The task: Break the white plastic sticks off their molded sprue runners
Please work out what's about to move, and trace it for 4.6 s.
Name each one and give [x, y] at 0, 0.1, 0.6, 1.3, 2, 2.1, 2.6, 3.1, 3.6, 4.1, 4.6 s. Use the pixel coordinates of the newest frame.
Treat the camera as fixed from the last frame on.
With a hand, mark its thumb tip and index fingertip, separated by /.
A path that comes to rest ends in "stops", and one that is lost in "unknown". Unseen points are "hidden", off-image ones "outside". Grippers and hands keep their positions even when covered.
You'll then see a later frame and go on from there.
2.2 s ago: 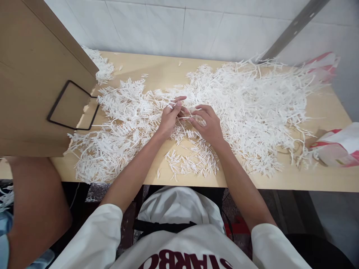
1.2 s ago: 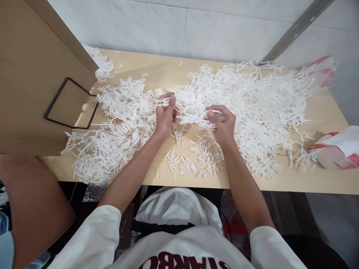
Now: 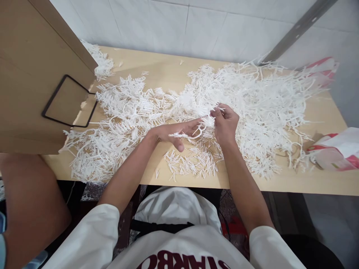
white branched plastic sprue: [201, 126] [201, 122] [194, 121] [193, 127] [191, 123] [190, 123] [192, 122] [193, 125] [191, 121] [193, 123] [190, 121]
left hand: [184, 151]/[209, 126] [181, 133]/[205, 124] [159, 86]/[187, 111] [201, 124]/[193, 127] [201, 119]/[194, 124] [200, 117]/[194, 122] [197, 118]/[195, 118] [196, 125]/[191, 127] [196, 118]/[194, 120] [195, 123]/[195, 123] [196, 115]/[194, 118]
right hand: [215, 107]/[212, 105] [216, 107]/[215, 103] [212, 108]/[212, 108] [201, 117]/[196, 112] [214, 107]/[209, 104] [210, 109]/[204, 108] [200, 114]/[198, 115] [198, 118]/[200, 125] [210, 110]/[204, 108] [197, 117]/[198, 123] [207, 111]/[203, 108]

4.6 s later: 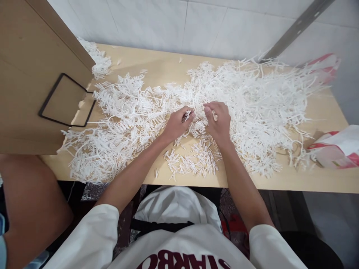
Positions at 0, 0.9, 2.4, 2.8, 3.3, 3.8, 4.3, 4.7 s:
left hand: [195, 114]/[194, 116] [191, 109]/[189, 111] [195, 109]/[189, 110] [193, 110]/[190, 112] [193, 107]/[188, 110] [187, 101]/[195, 108] [194, 107]/[192, 104] [199, 116]/[196, 120]
right hand: [207, 109]/[203, 106] [203, 111]/[201, 113] [193, 118]/[193, 111] [193, 117]/[193, 118] [209, 108]/[204, 120] [200, 113]/[197, 110] [195, 117]/[194, 116] [201, 113]/[200, 115]

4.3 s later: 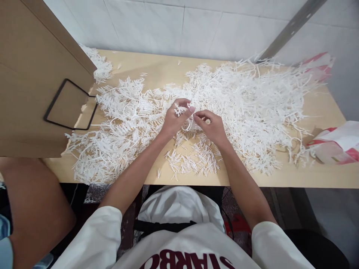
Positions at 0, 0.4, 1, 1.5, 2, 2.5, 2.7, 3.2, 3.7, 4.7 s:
white branched plastic sprue: [187, 118] [190, 123] [192, 124] [189, 120] [192, 123] [190, 120] [189, 120] [192, 120] stops
left hand: [193, 108]/[191, 105] [199, 116]/[196, 120] [195, 113]/[191, 122] [191, 107]/[192, 115] [196, 111]/[195, 121] [185, 102]/[195, 111] [188, 103]/[197, 110] [187, 102]/[198, 105] [196, 111]/[191, 113] [192, 119]/[197, 119]
right hand: [194, 117]/[194, 117] [200, 113]/[199, 115] [212, 106]/[208, 110] [202, 111]/[196, 111] [224, 99]/[217, 108] [202, 114]/[197, 110] [190, 123]/[189, 116] [206, 109]/[204, 112] [207, 108]/[202, 114] [207, 108]/[202, 109]

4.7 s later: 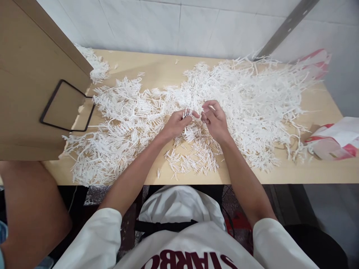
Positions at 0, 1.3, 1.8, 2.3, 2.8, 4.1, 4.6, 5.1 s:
left hand: [191, 118]/[196, 118] [188, 115]/[186, 108] [194, 119]/[195, 119] [194, 120]/[192, 122] [192, 114]/[192, 117] [194, 112]/[193, 114] [190, 112]/[189, 116] [188, 104]/[192, 106]
right hand: [206, 107]/[201, 108] [204, 110]/[199, 108] [196, 114]/[197, 118] [199, 115]/[199, 120] [202, 110]/[201, 108] [194, 115]/[191, 118] [211, 108]/[207, 112] [195, 115]/[191, 116]

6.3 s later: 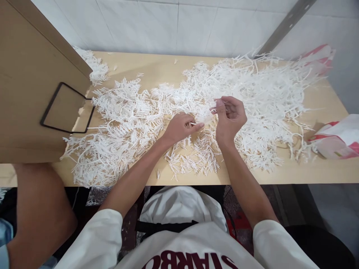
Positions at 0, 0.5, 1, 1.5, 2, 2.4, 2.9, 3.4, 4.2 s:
white branched plastic sprue: [201, 118] [196, 116] [195, 117] [192, 116] [191, 113] [189, 114] [190, 118] [189, 117] [187, 116]
left hand: [203, 122]/[192, 128] [192, 108]/[193, 112] [196, 113]/[193, 126] [189, 107]/[187, 116] [195, 110]/[192, 108] [196, 114]/[192, 114] [194, 117]/[193, 120] [193, 113]/[192, 115] [191, 112]/[190, 113]
right hand: [223, 105]/[222, 94] [210, 112]/[199, 105] [200, 111]/[199, 106] [199, 117]/[199, 106] [195, 115]/[196, 108] [198, 111]/[198, 104] [196, 115]/[196, 117] [201, 110]/[198, 106] [201, 109]/[203, 109]

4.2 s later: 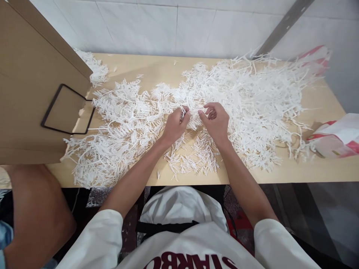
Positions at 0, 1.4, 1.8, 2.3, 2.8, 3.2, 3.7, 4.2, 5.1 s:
white branched plastic sprue: [187, 117] [188, 119] [184, 115] [189, 120] [184, 115] [183, 118] [187, 119] [193, 122] [187, 121]
left hand: [191, 112]/[190, 114] [189, 115]/[187, 118] [190, 111]/[189, 114] [188, 116]/[188, 119] [188, 108]/[187, 110] [185, 114]/[185, 114] [186, 104]/[191, 110] [192, 107]/[195, 122] [192, 119]/[192, 120]
right hand: [201, 110]/[203, 109] [197, 115]/[199, 123] [203, 110]/[200, 106] [200, 115]/[200, 124] [193, 117]/[192, 120] [201, 114]/[199, 122] [194, 116]/[192, 117] [206, 107]/[203, 105] [197, 119]/[194, 119]

